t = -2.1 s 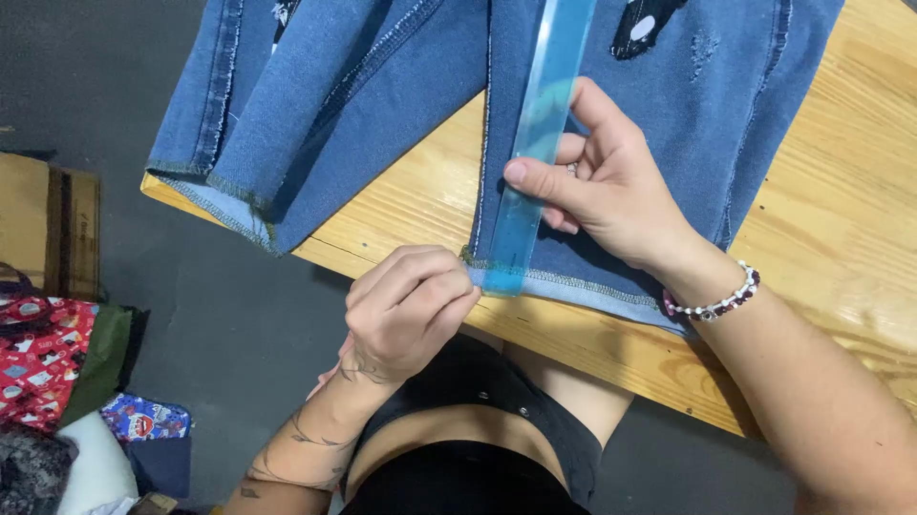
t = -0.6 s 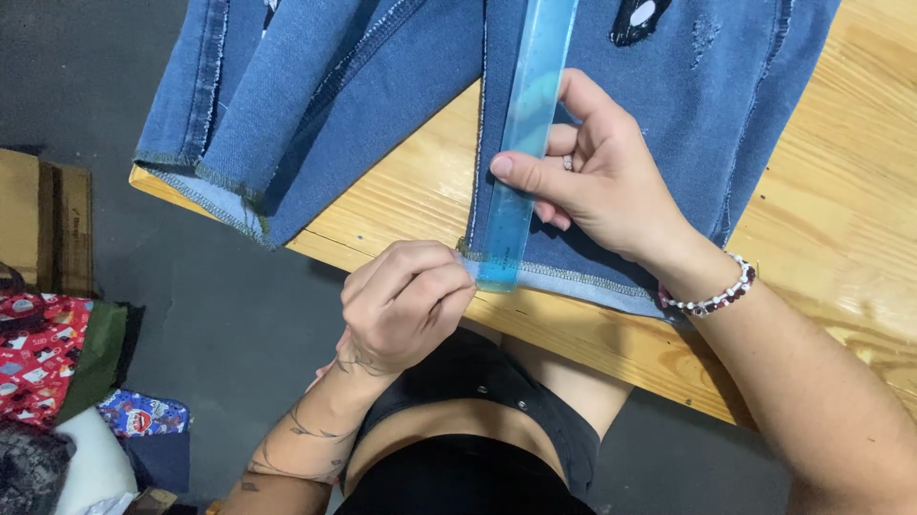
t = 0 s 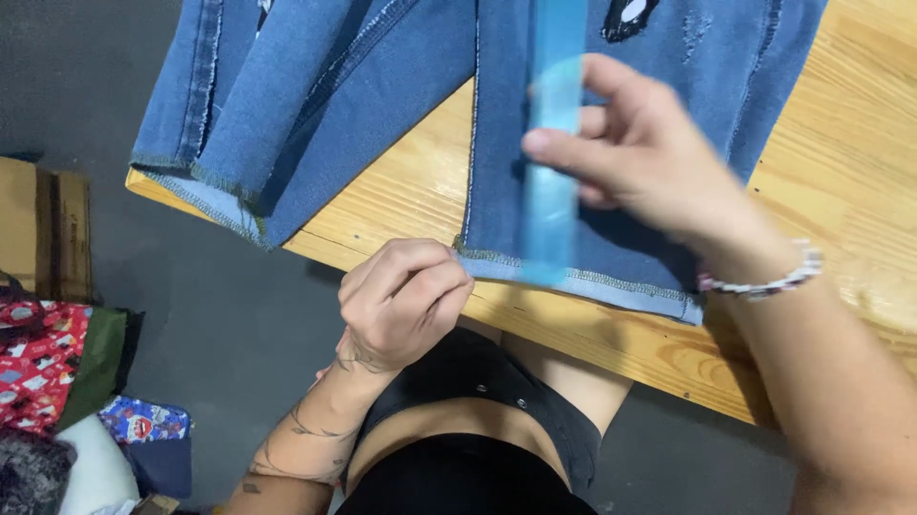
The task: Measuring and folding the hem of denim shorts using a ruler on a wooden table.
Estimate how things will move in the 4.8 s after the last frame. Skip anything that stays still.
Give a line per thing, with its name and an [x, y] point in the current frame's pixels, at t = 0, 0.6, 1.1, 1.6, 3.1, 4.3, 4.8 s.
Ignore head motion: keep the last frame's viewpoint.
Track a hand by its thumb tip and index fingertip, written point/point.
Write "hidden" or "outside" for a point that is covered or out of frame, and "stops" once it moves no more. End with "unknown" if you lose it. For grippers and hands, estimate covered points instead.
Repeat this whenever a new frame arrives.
translucent blue plastic ruler: [556, 107] [624, 99] stops
small sewing pin: hidden [755, 270] [738, 269] [494, 268] [483, 270] hidden hidden
left hand: [455, 250]/[459, 273] [461, 248]/[466, 277] [453, 247]/[465, 276] [461, 248]/[465, 271] [478, 265]/[468, 275] [487, 259]/[499, 269] [474, 272]/[494, 262]
right hand: [528, 147]/[530, 111] [749, 304]/[782, 275] [743, 278]/[760, 274] [508, 272]/[501, 266] [488, 268]/[496, 271] [635, 294]/[656, 261] [654, 319]/[637, 297]

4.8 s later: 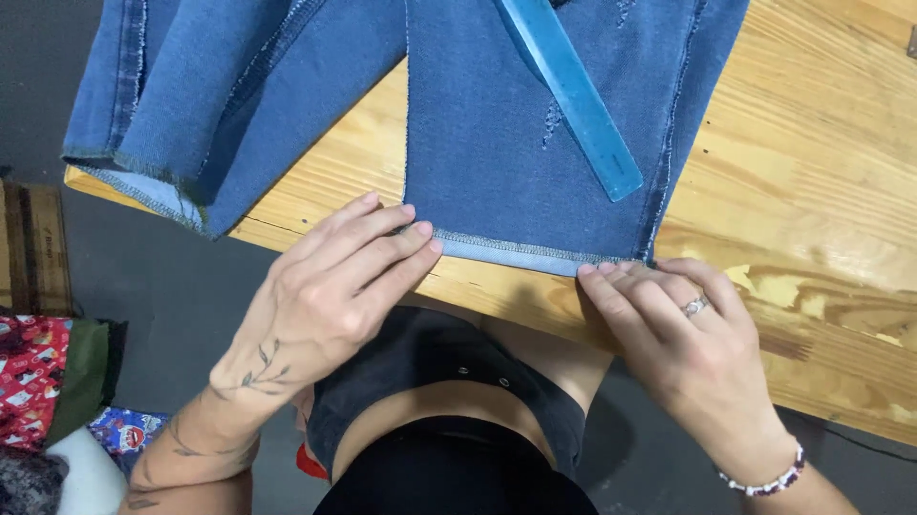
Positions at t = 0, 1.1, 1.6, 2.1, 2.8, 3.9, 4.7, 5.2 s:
translucent blue plastic ruler: [559, 79] [558, 79] [537, 107] [513, 105] [516, 106] [546, 53] stops
blue denim shorts: [423, 79] [423, 79] [423, 79] [423, 79] [423, 79] [423, 79] [423, 79] [420, 26]
small sewing pin: hidden hidden hidden hidden hidden outside [740, 180] [505, 266]
left hand: [419, 256]/[436, 243] [472, 362]/[492, 258] [466, 351]/[482, 256] [467, 347]/[481, 259] [460, 322]/[477, 256] [493, 316]/[490, 263] [490, 302]/[498, 269] [471, 283]/[481, 264]
right hand: [604, 291]/[586, 270] [562, 159]/[593, 79] [513, 219]/[515, 183] [505, 206]/[534, 161] [505, 212]/[545, 168] outside [744, 193]/[742, 179] [526, 282]/[519, 286]

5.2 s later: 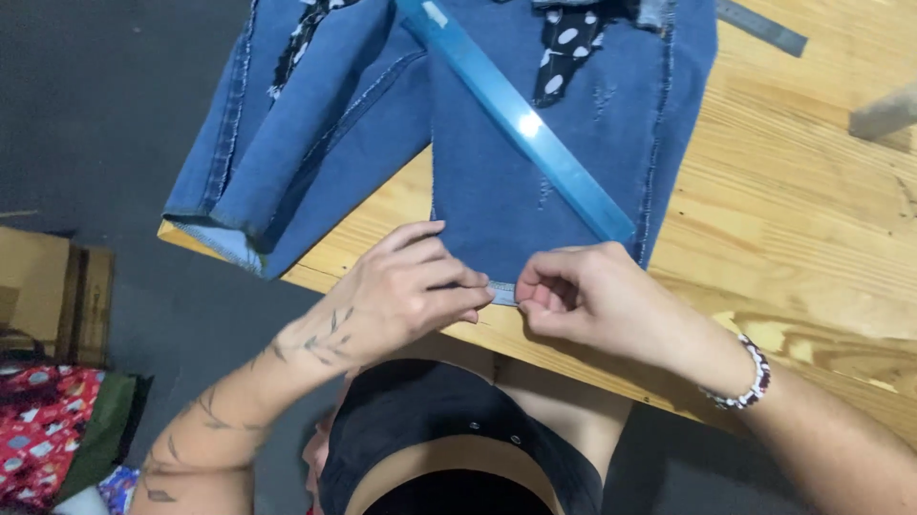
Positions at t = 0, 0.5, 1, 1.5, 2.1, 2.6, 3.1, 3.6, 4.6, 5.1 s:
translucent blue plastic ruler: [512, 112] [512, 112] [512, 112] [512, 112] [512, 112] [512, 112] [512, 112] [512, 112] [791, 191] [777, 199]
blue denim shorts: [444, 114] [449, 130] [449, 142] [447, 145] [446, 148] [448, 142] [448, 142] [448, 142] [452, 131] [449, 121]
small sewing pin: [512, 299] [515, 301] [512, 301] [509, 297] [492, 294] [504, 292] [504, 292] [504, 292] hidden hidden
left hand: [482, 312]/[490, 295] [485, 279]/[485, 289] [494, 284]/[487, 287] [491, 284]/[491, 287] [484, 303]/[480, 274] [489, 297]/[479, 289] [501, 339]/[497, 283] [410, 275]/[400, 271] [558, 267]/[573, 286] [659, 200]/[733, 187]
right hand: [530, 313]/[523, 316] [535, 310]/[537, 313] [530, 309]/[535, 315] [520, 306]/[520, 309] [497, 294]/[512, 286] [556, 287]/[572, 270] [610, 354]/[607, 301] [607, 338]/[602, 344] [823, 324]/[828, 299] [607, 326]/[663, 297]

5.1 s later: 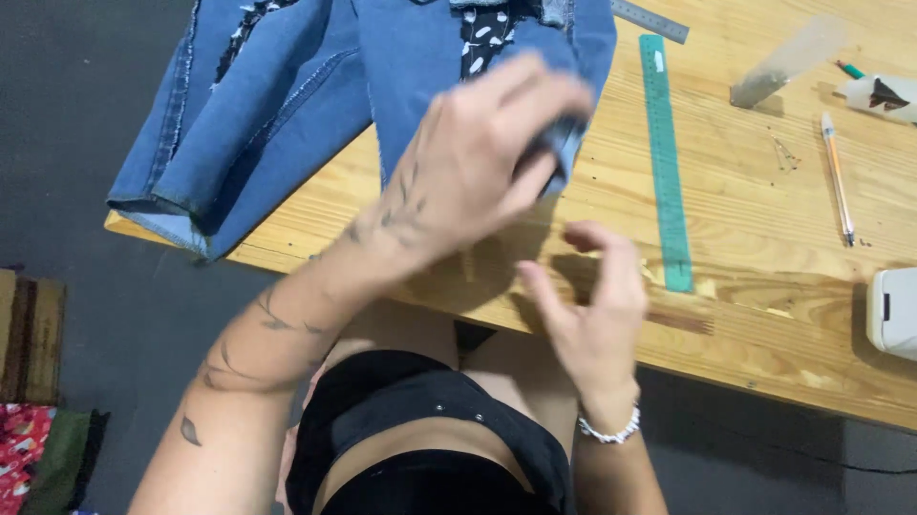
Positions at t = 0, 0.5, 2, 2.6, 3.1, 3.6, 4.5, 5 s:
blue denim shorts: [372, 93] [391, 61] [433, 98] [425, 133] [439, 124] [460, 115] [467, 94] [469, 98]
left hand: [538, 132]/[583, 107] outside outside outside unknown
right hand: [524, 262]/[568, 231] [472, 281]/[486, 157] [615, 228]/[635, 179] [520, 282]/[543, 213] [495, 295]/[507, 251] [576, 248]/[602, 191] [596, 224]/[629, 205] [622, 216]/[650, 197]

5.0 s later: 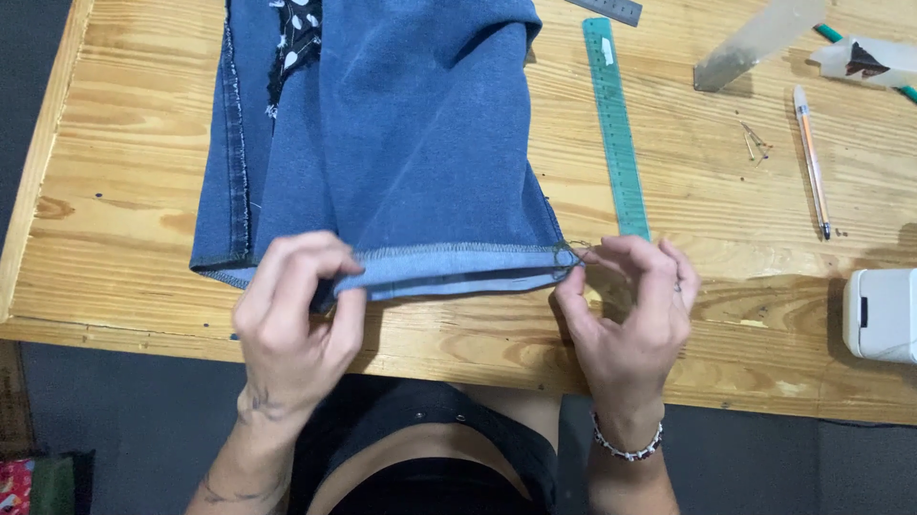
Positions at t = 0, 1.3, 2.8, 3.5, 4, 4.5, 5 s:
translucent blue plastic ruler: [616, 136] [616, 136] [616, 136] [616, 136] [616, 136] [616, 136] [613, 191]
blue denim shorts: [387, 136] [382, 175] [392, 197] [392, 198] [387, 207] stops
left hand: [335, 269]/[351, 270] [411, 289]/[359, 271] [387, 345]/[402, 329] [430, 373]/[420, 332] [492, 428]/[453, 328] [493, 422]/[465, 332] [472, 378]/[463, 331]
right hand: [579, 261]/[607, 247] [529, 268]/[534, 268] [472, 332]/[453, 315] [477, 341]/[464, 334] [483, 359]/[477, 355] [613, 217]/[641, 159] [630, 168]/[663, 130]

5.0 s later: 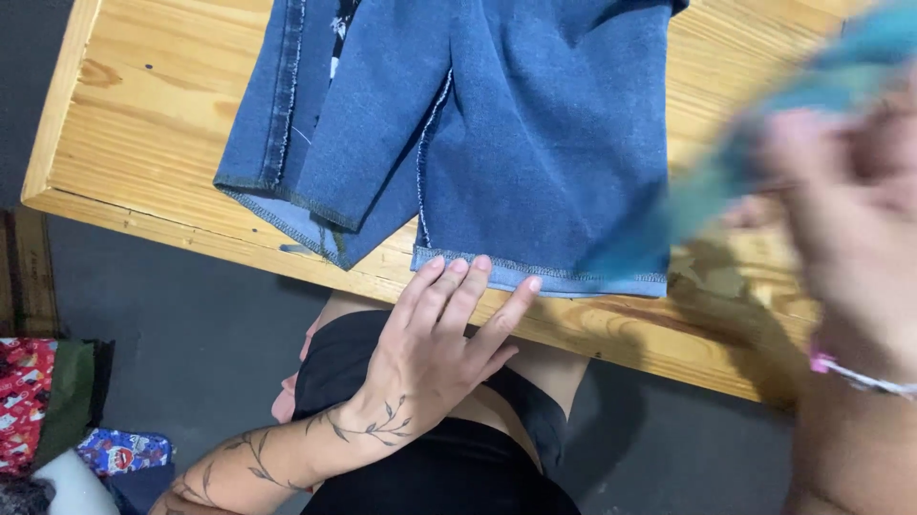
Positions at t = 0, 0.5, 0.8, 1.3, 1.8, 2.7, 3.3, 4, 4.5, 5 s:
translucent blue plastic ruler: [767, 143] [538, 111] [538, 117] [534, 124] [540, 126] [549, 134] [529, 138] [537, 139] [649, 141] [683, 166]
left hand: [526, 333]/[531, 282] [519, 335]/[531, 289] [504, 334]/[501, 288] [484, 317]/[481, 272] [481, 320]/[488, 266] [477, 319]/[493, 283] [468, 315]/[485, 276] [465, 311]/[484, 278] [475, 314]/[500, 281] [493, 327]/[512, 281]
right hand: [767, 124]/[826, 82] [516, 170]/[532, 131] [516, 173]/[539, 135] [513, 179]/[538, 138] [520, 174]/[532, 122] [522, 180]/[542, 140] [504, 184]/[521, 140] [505, 183]/[530, 146] [631, 161]/[603, 121] [845, 160]/[866, 150]

